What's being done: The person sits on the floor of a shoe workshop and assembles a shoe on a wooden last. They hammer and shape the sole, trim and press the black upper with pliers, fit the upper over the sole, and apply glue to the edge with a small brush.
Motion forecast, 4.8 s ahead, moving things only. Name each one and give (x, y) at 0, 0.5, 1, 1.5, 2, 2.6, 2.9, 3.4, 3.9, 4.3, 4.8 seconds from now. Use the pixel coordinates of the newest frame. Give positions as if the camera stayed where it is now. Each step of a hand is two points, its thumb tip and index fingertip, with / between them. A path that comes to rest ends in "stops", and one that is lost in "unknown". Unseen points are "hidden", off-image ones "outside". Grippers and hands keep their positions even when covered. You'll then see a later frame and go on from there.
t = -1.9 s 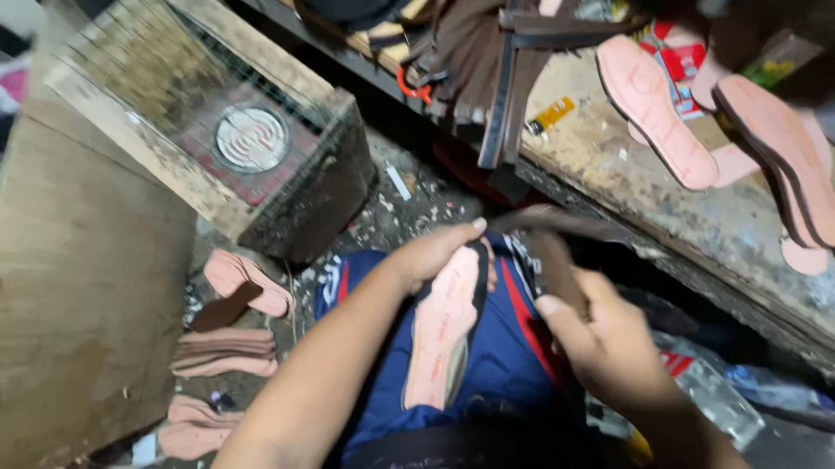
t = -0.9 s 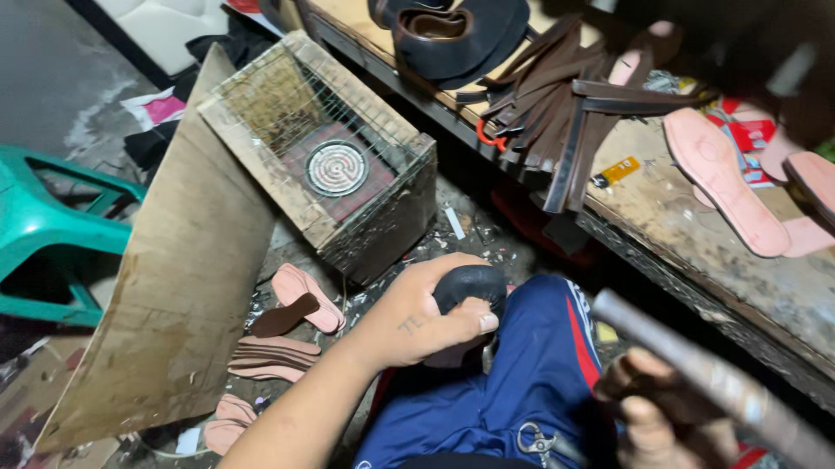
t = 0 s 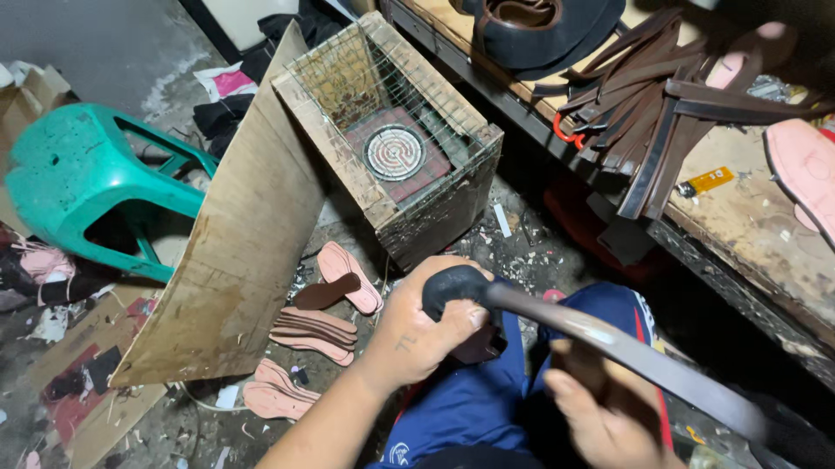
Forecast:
black shoe on a last: (463, 310) (492, 327) (572, 330) (581, 327) (571, 365) (557, 352) (571, 374) (564, 305) (491, 309) (518, 355) (530, 391)
wooden-handled cobbler's hammer: (594, 358) (650, 343) (832, 346) outside outside outside stops
grey-handled pincer pliers: (614, 467) (614, 467) (614, 467) (614, 467) (614, 467) (614, 467) (614, 467) (614, 467) (601, 455) outside outside
left hand: (479, 315)/(482, 280) (515, 350)/(518, 311) (619, 371)/(635, 322) (620, 361)/(627, 313) (567, 333)/(588, 301) (551, 342)/(568, 330) (561, 372)/(584, 348) (443, 266)/(503, 267) (465, 253)/(480, 258) (519, 333)/(534, 306) (528, 400)/(537, 359)
right hand: (551, 378)/(565, 339) (620, 383)/(614, 369) (781, 409)/(812, 354) (825, 405)/outside outside (588, 439)/(594, 410) (641, 341)/(635, 312) (675, 327)/(665, 313) outside/(611, 444) (611, 402)/(604, 367) (554, 396)/(549, 345)

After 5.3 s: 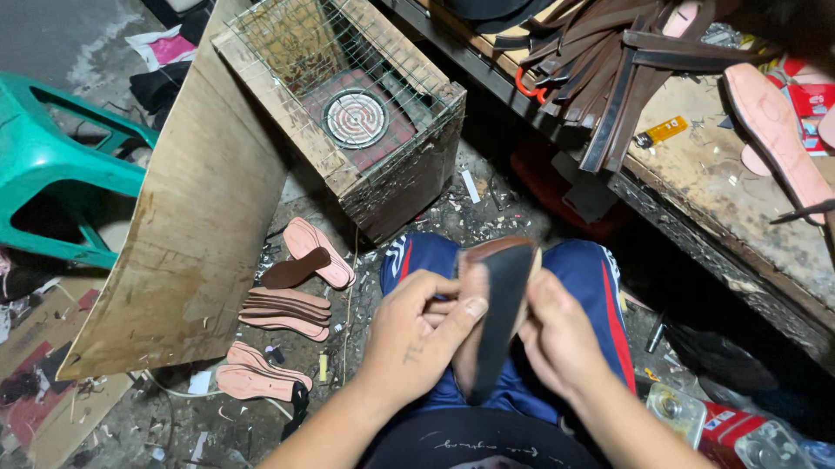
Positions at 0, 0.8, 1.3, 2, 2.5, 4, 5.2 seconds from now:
black shoe on a last: (496, 317) (481, 325) (484, 324) (494, 325) (483, 329) (478, 310) (479, 311)
left hand: (483, 311)/(458, 289) (494, 296)/(501, 231) (499, 297)/(502, 233) (511, 300)/(509, 239) (492, 290)/(487, 237) (482, 272)/(475, 226) (483, 274)/(476, 224)
right hand: (529, 288)/(503, 278) (509, 262)/(503, 252) (533, 269)/(524, 251) (541, 291)/(547, 279) (718, 267)/(731, 252) outside outside

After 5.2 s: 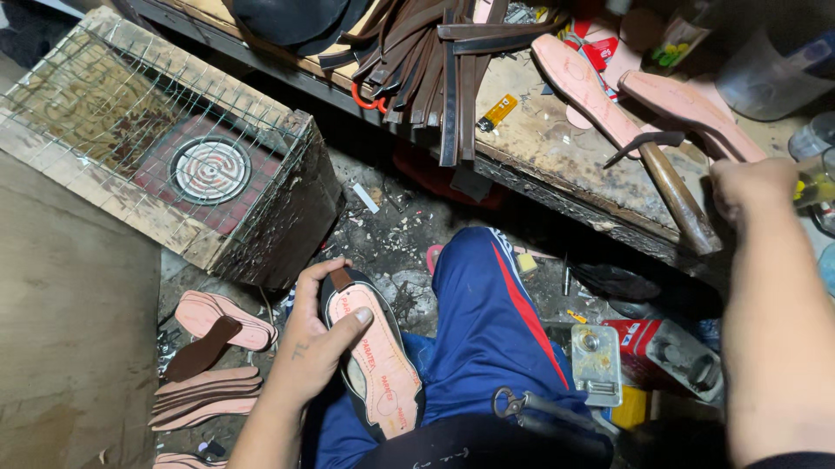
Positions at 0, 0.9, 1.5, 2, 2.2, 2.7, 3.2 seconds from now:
black shoe on a last: (373, 354) (286, 336) (310, 321) (351, 309) (324, 290) (355, 305) (295, 311)
thin metal tool: hidden (374, 332) (385, 312) (400, 324) (404, 320) (394, 328) (405, 367)
stack of pink insoles: (691, 115) (653, 119) (577, 129) stops
left hand: (365, 316)/(343, 266) (300, 336)/(246, 266) (338, 335)/(289, 264) (374, 333)/(340, 262) (363, 304)/(301, 233) (374, 345)/(333, 252) (341, 337)/(284, 270)
right hand: (712, 167)/(729, 170) (401, 357)/(379, 330) (407, 325)/(388, 313) (410, 342)/(392, 342) (425, 340)/(417, 338) (413, 336)/(398, 345) (434, 381)/(429, 395)

